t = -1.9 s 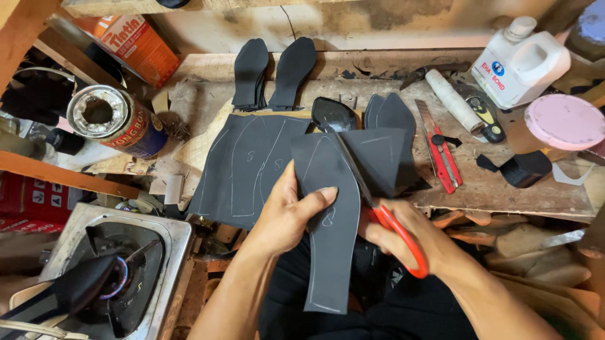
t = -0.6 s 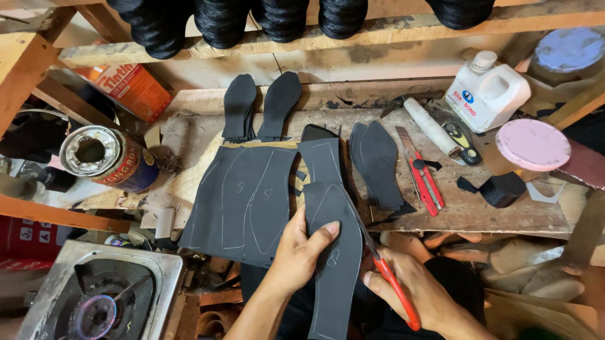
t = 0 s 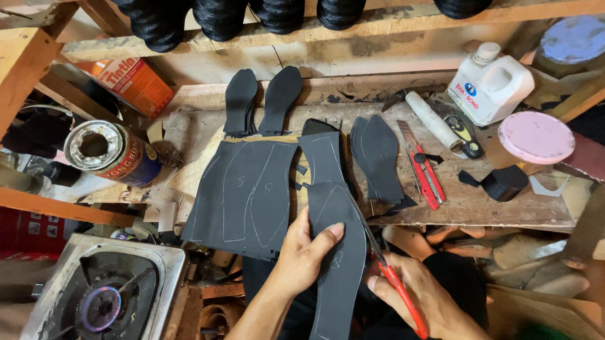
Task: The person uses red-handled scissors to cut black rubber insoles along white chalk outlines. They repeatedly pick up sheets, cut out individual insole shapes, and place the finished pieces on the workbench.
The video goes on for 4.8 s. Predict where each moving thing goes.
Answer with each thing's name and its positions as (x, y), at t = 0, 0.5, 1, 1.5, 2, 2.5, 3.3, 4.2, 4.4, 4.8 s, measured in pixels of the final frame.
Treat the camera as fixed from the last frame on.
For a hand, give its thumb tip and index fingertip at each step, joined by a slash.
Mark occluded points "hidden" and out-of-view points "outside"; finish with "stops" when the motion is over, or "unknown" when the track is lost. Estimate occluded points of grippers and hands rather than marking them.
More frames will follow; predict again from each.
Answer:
red-handled scissors: (385, 267) (387, 274) (383, 266) (385, 269) (384, 272) (387, 277) (400, 283) (387, 254) (389, 262) (398, 276)
black rubber insole piece: (337, 257) (340, 261) (342, 270) (341, 277) (334, 286) (325, 290) (311, 300) (299, 225) (297, 223) (300, 214)
left hand: (338, 227)/(339, 208) (339, 232)/(341, 209) (345, 244)/(347, 217) (347, 252)/(352, 228) (344, 261)/(352, 240) (336, 270)/(347, 248) (332, 286)/(347, 268) (344, 224)/(341, 212) (341, 227)/(337, 211) (342, 230)/(341, 214)
right hand: (371, 282)/(362, 271) (376, 290)/(380, 291) (365, 279)/(356, 264) (369, 283)/(361, 274) (371, 288)/(363, 282) (378, 299)/(380, 298) (403, 308)/(401, 300) (371, 271)/(373, 272) (376, 280)/(378, 281) (388, 297)/(396, 296)

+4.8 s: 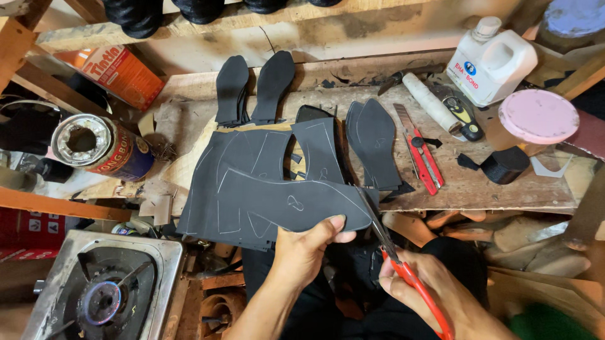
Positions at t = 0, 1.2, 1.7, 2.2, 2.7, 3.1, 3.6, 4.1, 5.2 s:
red-handled scissors: (396, 262) (392, 269) (392, 271) (384, 268) (385, 270) (387, 275) (382, 270) (383, 271) (387, 270)
black rubber insole piece: (294, 203) (292, 198) (293, 195) (289, 193) (290, 194) (289, 198) (299, 202) (303, 205) (320, 212)
left hand: (337, 217)/(336, 202) (337, 224)/(335, 217) (336, 226)/(333, 215) (332, 221)/(322, 209) (334, 222)/(324, 209) (333, 226)/(326, 215) (341, 235)/(337, 226) (342, 244)/(340, 231) (339, 248)/(329, 209)
right hand: (386, 283)/(394, 282) (383, 289)/(392, 288) (382, 291)/(400, 294) (375, 289)/(379, 283) (376, 290)/(382, 288) (379, 295)/(391, 298) (369, 287)/(377, 286) (374, 291)/(388, 294) (376, 292)/(386, 293)

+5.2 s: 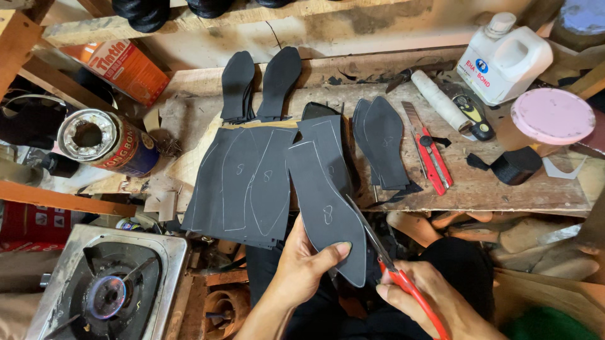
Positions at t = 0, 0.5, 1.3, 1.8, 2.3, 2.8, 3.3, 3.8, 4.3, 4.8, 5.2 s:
red-handled scissors: (392, 270) (393, 272) (393, 255) (395, 252) (404, 255) (412, 273) (431, 307) (410, 276) (392, 247) (394, 256) (396, 257)
black rubber insole piece: (325, 211) (332, 217) (341, 218) (342, 219) (354, 229) (356, 230) (370, 242) (379, 250) (360, 257) (310, 263) (314, 266)
left hand: (344, 247)/(334, 207) (336, 232)/(330, 196) (336, 206)/(334, 170) (339, 206)/(336, 169) (351, 218)/(347, 174) (340, 199)/(337, 167) (352, 209)/(350, 177) (364, 216)/(362, 180) (350, 217)/(355, 194) (335, 227)/(347, 212) (341, 233)/(352, 221)
right hand: (381, 292)/(391, 293) (382, 290)/(390, 292) (384, 275)/(384, 270) (387, 272)/(394, 271) (383, 267)/(377, 261) (382, 265)/(379, 262) (393, 249)/(381, 245) (384, 248)/(373, 244) (388, 254)/(388, 263) (386, 279)/(390, 266) (390, 281)/(397, 272)

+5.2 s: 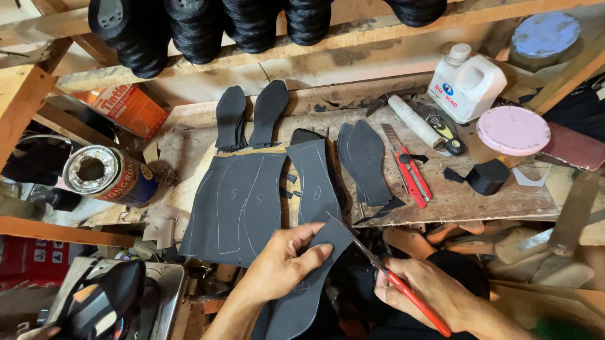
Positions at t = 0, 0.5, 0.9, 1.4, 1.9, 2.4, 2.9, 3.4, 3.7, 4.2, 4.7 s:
red-handled scissors: (385, 271) (393, 278) (403, 239) (429, 164) (439, 159) (437, 158) (442, 152) (427, 198) (395, 242) (388, 276) (398, 281)
black rubber insole piece: (305, 283) (305, 285) (312, 276) (323, 250) (344, 178) (371, 190) (390, 207) (357, 204) (331, 230) (342, 251) (346, 254)
left hand: (329, 250)/(340, 237) (333, 252)/(343, 242) (325, 241)/(331, 230) (309, 209)/(305, 201) (319, 199)/(315, 178) (358, 209)/(341, 181) (348, 233)/(341, 192) (304, 216)/(310, 191) (319, 226)/(315, 197) (330, 244)/(328, 207) (334, 247)/(333, 209)
right hand: (380, 294)/(388, 286) (386, 295)/(406, 296) (389, 255)/(409, 260) (408, 169)/(412, 178) (417, 165)/(416, 173) (416, 165)/(415, 175) (427, 159)/(421, 171) (402, 217)/(405, 225) (393, 264)/(404, 278) (381, 293)/(365, 275) (390, 298)/(377, 285)

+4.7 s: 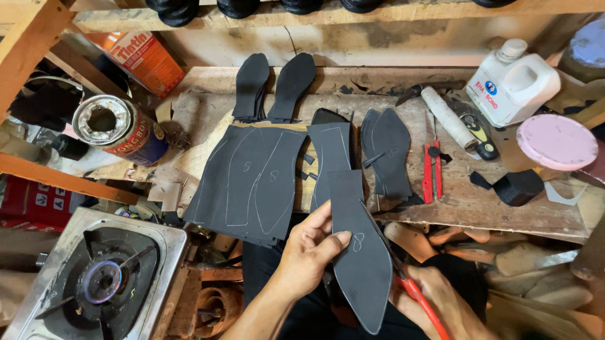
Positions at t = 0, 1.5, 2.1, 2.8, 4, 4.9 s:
red-handled scissors: (405, 280) hidden (448, 275) (450, 321) (399, 287) (429, 259)
black rubber insole piece: (358, 246) (369, 255) (345, 260) (379, 263) hidden hidden
left hand: (347, 237)/(351, 198) (348, 234)/(342, 201) (288, 240)/(288, 217) (353, 316)/(358, 281) (394, 286)/(385, 255) (392, 322)/(384, 291)
right hand: (394, 296)/(382, 280) (381, 277)/(376, 267) (421, 294)/(423, 308) (425, 326)/outside (389, 284)/(385, 263) (411, 289)/(391, 277)

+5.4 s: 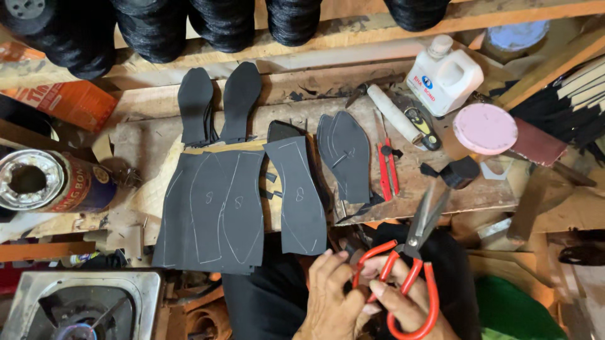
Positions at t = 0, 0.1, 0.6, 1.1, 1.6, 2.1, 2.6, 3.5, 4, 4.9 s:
red-handled scissors: (410, 252) (410, 254) (379, 206) (370, 183) (348, 181) (392, 178) (369, 240) (370, 247) (372, 252) (374, 252)
black rubber sheet with one chalk outline: (299, 195) (299, 195) (299, 195) (281, 173) (314, 226) (291, 155) (293, 152) (291, 162) (297, 171) (313, 185)
left hand: (382, 304)/(361, 291) (378, 289)/(359, 281) (353, 251)/(340, 232) (283, 248)/(281, 214) (250, 210)/(243, 187) (320, 204)/(318, 180) (318, 197)/(311, 165) (317, 204)/(309, 170) (323, 215)/(315, 182) (327, 216)/(319, 184)
right hand: (379, 287)/(368, 267) (368, 284)/(364, 262) (351, 240)/(356, 223) (352, 206)/(353, 200) (352, 230)/(341, 207) (370, 210)/(378, 208) (371, 265)/(373, 256) (369, 268)/(385, 268) (367, 271)/(381, 271) (370, 271)/(387, 276)

